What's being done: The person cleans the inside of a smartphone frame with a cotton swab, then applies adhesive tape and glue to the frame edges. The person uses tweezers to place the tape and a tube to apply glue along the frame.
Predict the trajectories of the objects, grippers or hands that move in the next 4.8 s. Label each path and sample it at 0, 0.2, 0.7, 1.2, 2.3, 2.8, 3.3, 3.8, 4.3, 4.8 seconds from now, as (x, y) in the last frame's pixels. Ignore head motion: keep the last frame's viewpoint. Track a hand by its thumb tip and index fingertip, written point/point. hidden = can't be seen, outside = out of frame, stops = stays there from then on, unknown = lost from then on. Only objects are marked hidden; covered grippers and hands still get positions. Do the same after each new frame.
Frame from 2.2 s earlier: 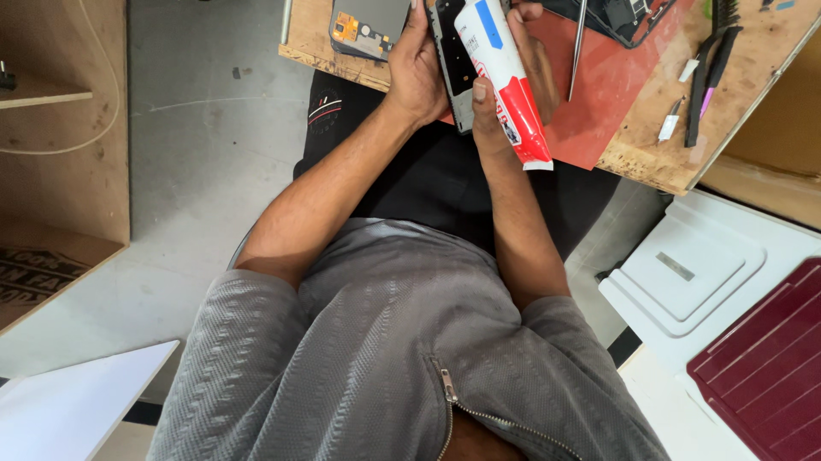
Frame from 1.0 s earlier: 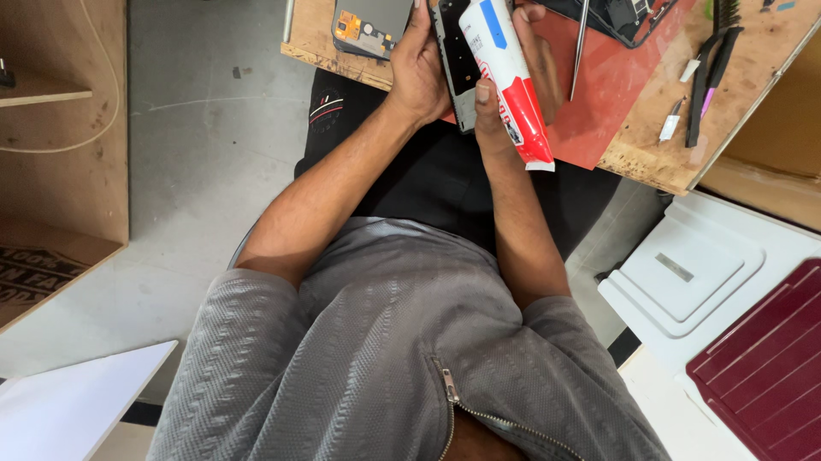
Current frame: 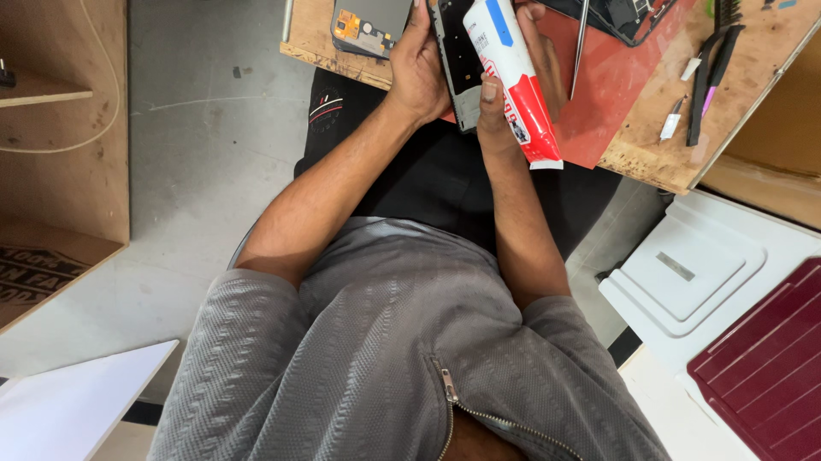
black smartphone frame: (466, 55) (466, 56) (467, 54) (467, 53) (468, 54) (469, 55) (469, 57) (470, 57) (476, 60) (514, 78)
red and white glue tube: (514, 77) (513, 77) (518, 75) (518, 74) (522, 74) (524, 75) (524, 75) (526, 73) (548, 75) (621, 106)
left hand: (415, 2)/(476, 2) (415, 2)/(478, 4) (416, 3)/(476, 3) (413, 2)/outside (414, 3)/outside (415, 2)/outside (415, 3)/outside (415, 1)/outside (422, 9)/outside (470, 8)/(539, 26)
right hand: (489, 87)/(492, 57) (489, 75)/(486, 52) (490, 77)/(496, 53) (494, 79)/(497, 60) (496, 77)/(498, 50) (499, 82)/(494, 68) (498, 84)/(490, 73) (500, 79)/(504, 45) (531, 81)/(543, 33) (604, 94)/(624, 47)

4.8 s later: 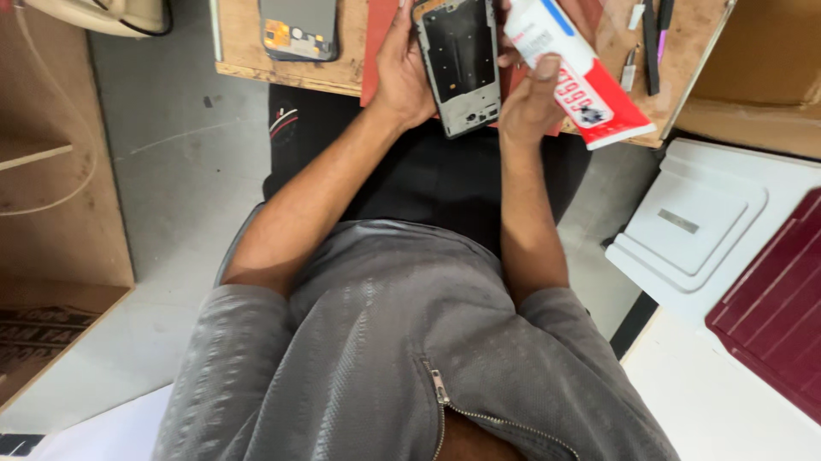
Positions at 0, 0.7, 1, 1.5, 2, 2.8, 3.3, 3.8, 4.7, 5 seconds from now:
red and white glue tube: (573, 72) (526, 89) (519, 84) (513, 73) (518, 71) (518, 74) (519, 76) (520, 76) (555, 86) (493, 103)
left hand: outside/(473, 3) (398, 20)/(444, 22) (397, 16)/(447, 16) outside outside (389, 2)/outside (389, 5)/(458, 1) (388, 3)/outside outside outside
right hand: (552, 62)/(567, 9) (491, 77)/(521, 29) (486, 70)/(514, 18) (483, 61)/(515, 0) (487, 60)/outside (486, 66)/outside (486, 64)/(526, 0) (492, 62)/(528, 3) (537, 94)/(540, 24) (463, 96)/(489, 35)

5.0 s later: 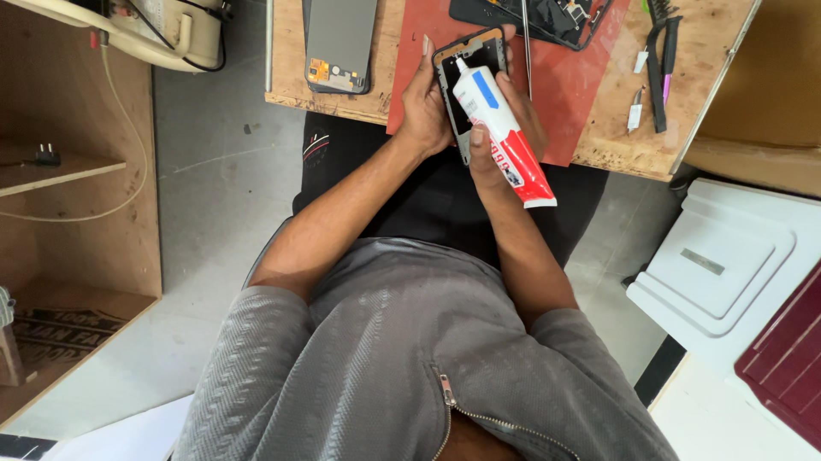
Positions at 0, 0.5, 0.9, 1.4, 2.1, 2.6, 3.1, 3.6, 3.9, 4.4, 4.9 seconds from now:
red and white glue tube: (503, 133) (497, 129) (499, 127) (498, 125) (492, 127) (490, 125) (489, 127) (487, 127) stops
right hand: (475, 126)/(500, 75) (469, 117)/(501, 69) (473, 115)/(504, 68) (469, 114)/(502, 64) (464, 116)/(496, 66) (460, 114)/(494, 65) (458, 117)/(491, 67) (458, 117)/(489, 68) (455, 118)/(486, 71) (452, 121)/(484, 71) (450, 124)/(482, 72)

